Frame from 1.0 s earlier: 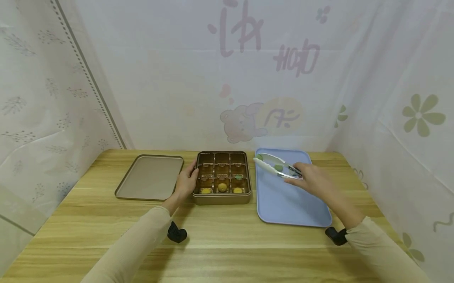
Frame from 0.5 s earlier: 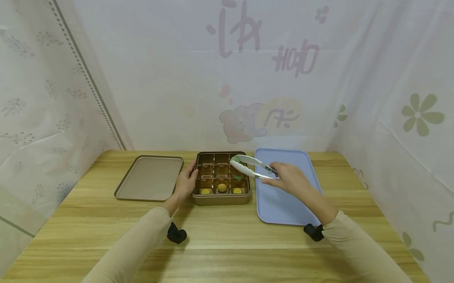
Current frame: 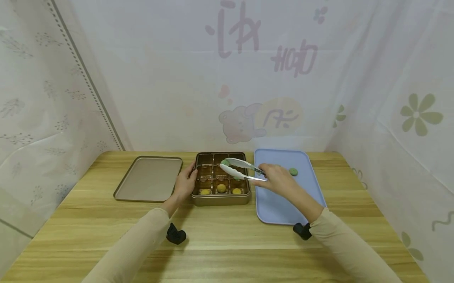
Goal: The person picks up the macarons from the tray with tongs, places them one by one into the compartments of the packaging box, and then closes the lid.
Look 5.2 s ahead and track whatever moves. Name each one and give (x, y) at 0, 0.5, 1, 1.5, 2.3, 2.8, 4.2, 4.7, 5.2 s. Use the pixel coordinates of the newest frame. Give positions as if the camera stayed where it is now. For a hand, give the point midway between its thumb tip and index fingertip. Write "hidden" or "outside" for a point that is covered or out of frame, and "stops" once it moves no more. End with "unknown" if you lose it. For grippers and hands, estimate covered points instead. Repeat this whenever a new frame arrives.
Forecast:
white-tipped metal tongs: (248, 172) (246, 174) (246, 173) (246, 173) (263, 170) (293, 174) (316, 185) stops
green macaron: (225, 163) (223, 166) (223, 167) (223, 168) (220, 178) stops
right hand: (251, 180) (248, 180) (248, 180) (247, 179) (265, 179) (295, 183) (320, 195) stops

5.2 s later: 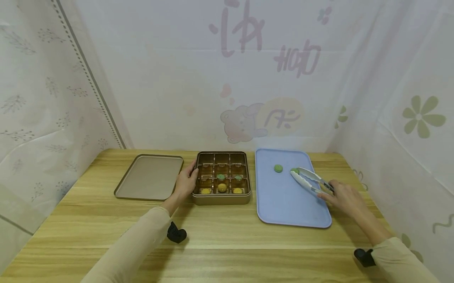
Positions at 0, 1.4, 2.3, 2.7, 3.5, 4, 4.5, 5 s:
white-tipped metal tongs: (317, 186) (304, 173) (262, 167) (259, 163) (259, 163) (261, 166) (271, 169) (287, 174)
green macaron: (295, 171) (282, 160) (241, 155) (239, 154) (241, 157) (240, 160) stops
right hand: (320, 194) (307, 183) (265, 174) (262, 172) (261, 171) (264, 174) (272, 176) (288, 183)

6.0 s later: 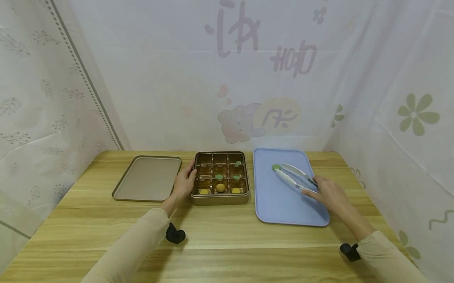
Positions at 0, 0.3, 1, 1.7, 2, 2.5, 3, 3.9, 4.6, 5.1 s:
white-tipped metal tongs: (301, 181) (300, 181) (298, 179) (297, 179) (297, 179) (297, 179) (296, 175) (265, 161) (245, 162) (244, 163)
green macaron: (277, 167) (276, 167) (276, 167) (276, 167) (275, 166) (275, 165) (274, 161) (242, 149) (223, 152) (222, 154)
right hand: (305, 191) (303, 189) (301, 187) (300, 187) (300, 187) (299, 188) (300, 185) (267, 171) (247, 170) (245, 169)

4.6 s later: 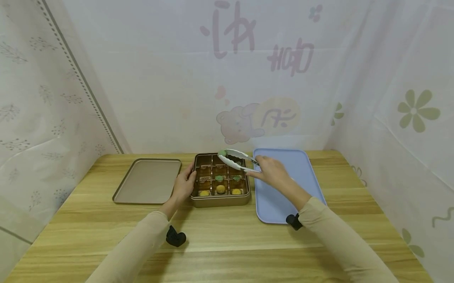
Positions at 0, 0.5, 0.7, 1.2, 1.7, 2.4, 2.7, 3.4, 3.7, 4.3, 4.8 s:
white-tipped metal tongs: (245, 163) (243, 163) (243, 163) (243, 163) (246, 164) (295, 161) (322, 167) (343, 177) (344, 178) (342, 179) (345, 184)
green macaron: (222, 153) (222, 155) (222, 156) (220, 165) stops
right hand: (247, 170) (245, 170) (244, 170) (244, 170) (246, 170) (295, 170) (321, 177) (343, 187) (343, 189) (342, 183) (344, 190)

